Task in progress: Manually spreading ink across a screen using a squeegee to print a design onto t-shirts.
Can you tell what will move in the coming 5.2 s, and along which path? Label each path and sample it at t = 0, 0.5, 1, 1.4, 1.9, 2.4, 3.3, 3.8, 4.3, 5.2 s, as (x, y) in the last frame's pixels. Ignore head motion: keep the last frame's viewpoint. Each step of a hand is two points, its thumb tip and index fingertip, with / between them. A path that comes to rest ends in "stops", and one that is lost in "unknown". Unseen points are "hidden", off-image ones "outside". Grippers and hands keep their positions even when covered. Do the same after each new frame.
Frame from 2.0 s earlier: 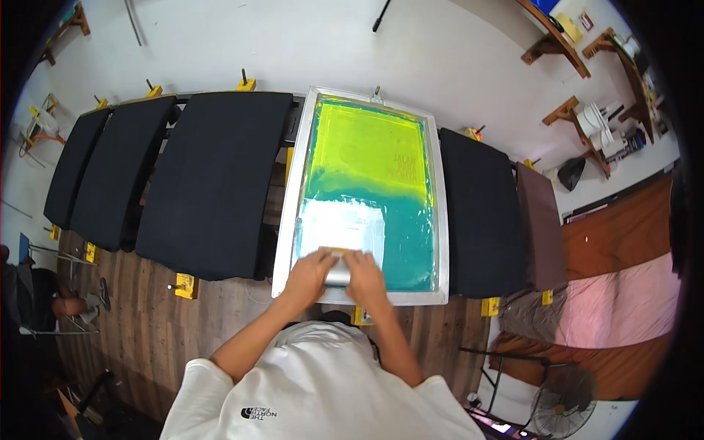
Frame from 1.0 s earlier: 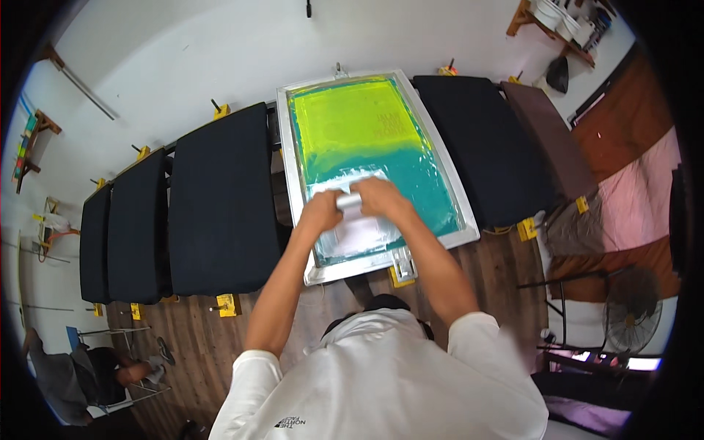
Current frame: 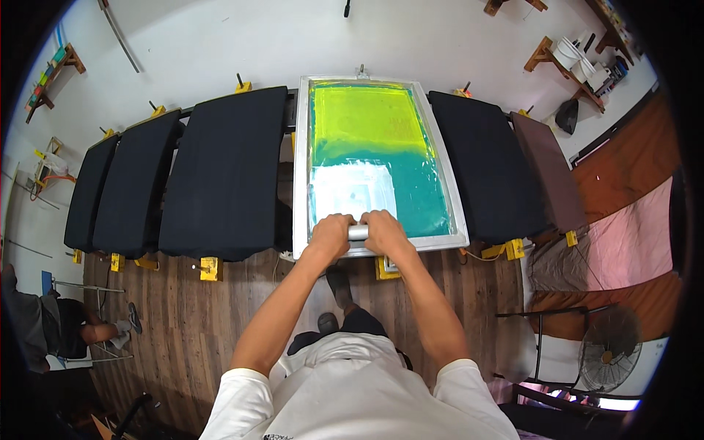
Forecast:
aluminum-handled squeegee: (357, 232) (349, 218) (346, 184) (352, 197) (362, 224) (355, 189) (356, 242) (351, 183) (356, 227) (356, 235)
left hand: (341, 238)/(349, 224) (333, 228)/(347, 206) (333, 189)/(339, 183) (334, 203)/(345, 192) (341, 229)/(350, 221) (344, 200)/(349, 191) (341, 247)/(350, 231) (335, 191)/(345, 185) (339, 236)/(349, 224) (339, 243)/(354, 222)
right hand: (371, 237)/(366, 227) (364, 224)/(356, 210) (362, 189)/(353, 183) (366, 203)/(357, 193) (374, 231)/(364, 220) (371, 198)/(362, 191) (371, 246)/(362, 232) (366, 190)/(358, 182) (371, 231)/(363, 222) (374, 241)/(362, 226)

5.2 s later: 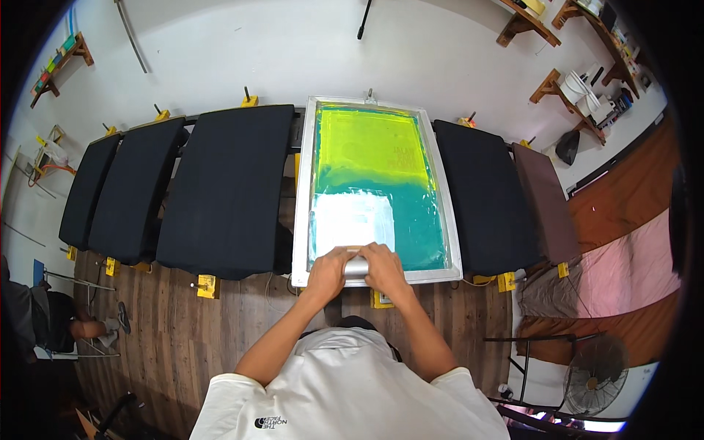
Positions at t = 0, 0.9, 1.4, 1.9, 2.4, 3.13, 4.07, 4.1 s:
aluminum-handled squeegee: (355, 264) (351, 223) (355, 249) (355, 268) stops
left hand: (338, 271)/(354, 252) (335, 228)/(345, 218) (338, 254)/(348, 245) (340, 276)/(351, 258) (332, 289)/(349, 267) (344, 288)/(347, 265) (336, 276)/(347, 260) (336, 276)/(347, 260)
right hand: (372, 271)/(362, 255) (367, 231)/(357, 219) (369, 259)/(361, 246) (368, 274)/(362, 256) (376, 297)/(383, 271) (388, 303)/(376, 311) (384, 307)/(380, 321) (384, 307)/(380, 321)

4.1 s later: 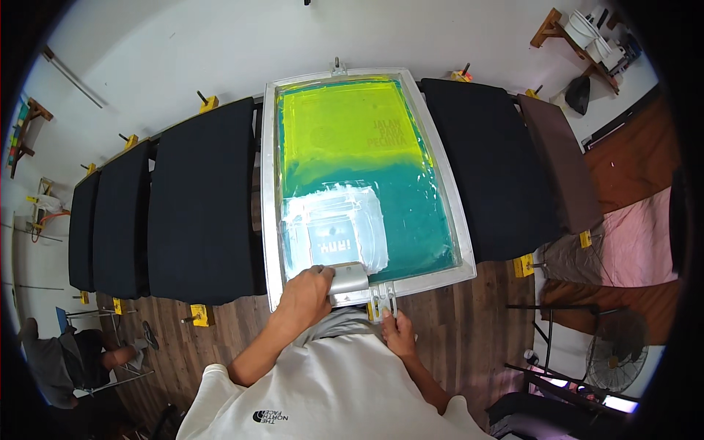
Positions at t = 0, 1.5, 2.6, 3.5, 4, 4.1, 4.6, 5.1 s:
aluminum-handled squeegee: (341, 283) (343, 282) (343, 280) (345, 280) (341, 272) (340, 270) (340, 249) (343, 270)
left hand: (319, 295)/(329, 273) (320, 294)/(329, 273) (320, 295)/(329, 274) (322, 292)/(330, 272) (324, 284)/(335, 268) (323, 278)/(333, 264) (326, 266)/(323, 254) (326, 284)/(336, 261)
right hand: (383, 311)/(382, 324) (385, 309)/(382, 321) (385, 311)/(382, 318) (389, 308)/(384, 318) (354, 284)/(349, 256) (356, 273)/(347, 254) (361, 253)/(351, 245) (360, 277)/(350, 263)

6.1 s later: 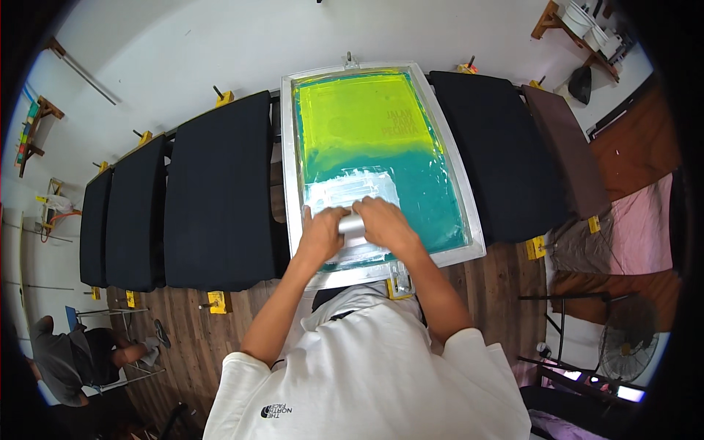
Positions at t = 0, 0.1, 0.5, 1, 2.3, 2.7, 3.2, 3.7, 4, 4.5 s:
aluminum-handled squeegee: (351, 224) (355, 244) (356, 221) (367, 247) (353, 225) (361, 266) (362, 252) (358, 225) (369, 263) (366, 254)
left hand: (336, 232)/(346, 214) (340, 259)/(350, 235) (340, 232)/(350, 211) (348, 261)/(358, 238) (338, 234)/(350, 213) (344, 285)/(356, 255) (347, 272)/(358, 244) (343, 236)/(352, 214) (353, 278)/(364, 252) (349, 264)/(359, 246)
right hand: (368, 223)/(359, 213) (373, 246)/(361, 233) (377, 220)/(365, 211) (384, 248)/(370, 236) (370, 225)/(361, 212) (382, 277)/(368, 258) (384, 263)/(368, 241) (376, 228)/(364, 212) (387, 267)/(372, 253) (386, 264)/(373, 244)

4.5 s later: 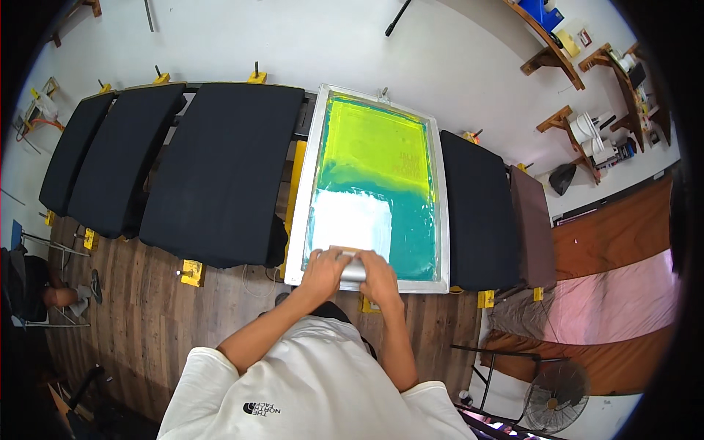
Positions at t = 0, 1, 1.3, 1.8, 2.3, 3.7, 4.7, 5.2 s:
aluminum-handled squeegee: (351, 265) (352, 243) (350, 256) (350, 232) (346, 271) (347, 249) (347, 256) (347, 259)
left hand: (334, 271)/(347, 257) (337, 247)/(354, 234) (331, 268)/(348, 248) (335, 238)/(348, 222) (326, 284)/(348, 262) (328, 265)/(346, 239) (327, 271)/(345, 249) (328, 277)/(346, 253)
right hand: (366, 279)/(360, 258) (367, 247)/(360, 237) (364, 270)/(357, 249) (365, 240)/(359, 225) (365, 287)/(356, 263) (362, 264)/(351, 241) (363, 273)/(351, 249) (363, 276)/(353, 255)

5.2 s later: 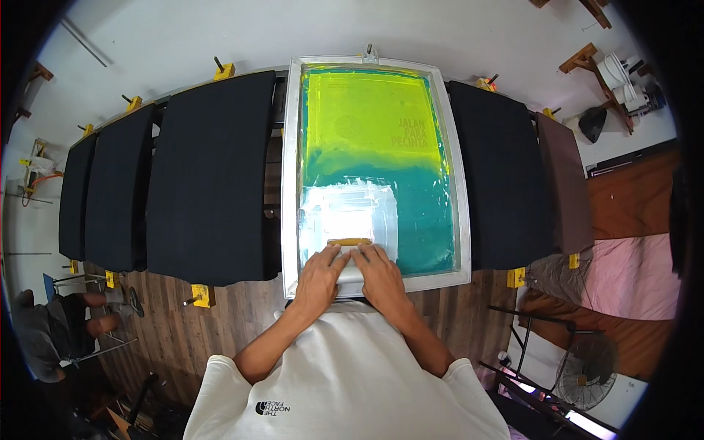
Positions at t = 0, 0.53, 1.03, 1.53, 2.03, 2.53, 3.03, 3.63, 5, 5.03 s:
aluminum-handled squeegee: (350, 261) (350, 269) (353, 279) (354, 282) (348, 222) (352, 282) (351, 225) (352, 227) (355, 241) (355, 231)
left hand: (331, 282)/(347, 254) (330, 287)/(347, 262) (330, 295)/(349, 268) (332, 299)/(351, 273) (329, 230)/(345, 211) (334, 299)/(349, 273) (329, 231)/(343, 215) (330, 236)/(346, 220) (334, 252)/(349, 236) (334, 238)/(349, 222)
right hand: (370, 276)/(356, 254) (369, 280)/(355, 261) (371, 288)/(358, 269) (374, 298)/(360, 272) (366, 226)/(353, 213) (374, 294)/(358, 271) (370, 230)/(356, 214) (372, 233)/(359, 220) (375, 251)/(363, 234) (374, 236)/(362, 221)

